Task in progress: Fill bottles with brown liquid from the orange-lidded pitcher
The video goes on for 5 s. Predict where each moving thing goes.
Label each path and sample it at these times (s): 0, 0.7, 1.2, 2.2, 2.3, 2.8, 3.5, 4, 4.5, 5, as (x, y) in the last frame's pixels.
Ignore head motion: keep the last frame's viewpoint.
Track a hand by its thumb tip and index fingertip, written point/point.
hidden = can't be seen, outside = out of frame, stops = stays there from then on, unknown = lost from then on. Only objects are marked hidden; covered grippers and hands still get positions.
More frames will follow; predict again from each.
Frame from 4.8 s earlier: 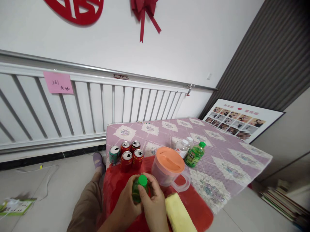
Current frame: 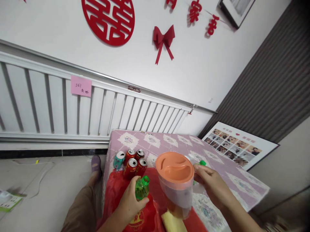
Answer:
right hand: (192, 164)/(193, 176) (186, 162)/(190, 174) (182, 163)/(192, 174) (178, 162)/(190, 170) (178, 163)/(190, 170) (178, 162)/(190, 168) (177, 160)/(190, 167) stops

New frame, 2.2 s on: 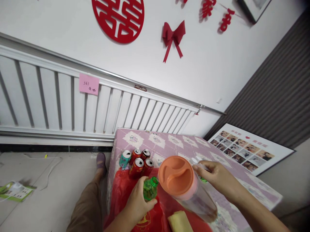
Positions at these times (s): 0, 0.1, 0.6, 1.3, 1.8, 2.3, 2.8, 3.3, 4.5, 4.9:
right hand: (190, 167)/(204, 176) (191, 167)/(203, 176) (190, 166)/(203, 174) (189, 164)/(203, 172) (189, 163)/(203, 171) (189, 163)/(203, 171) (189, 163)/(204, 171) (189, 162)/(204, 170) stops

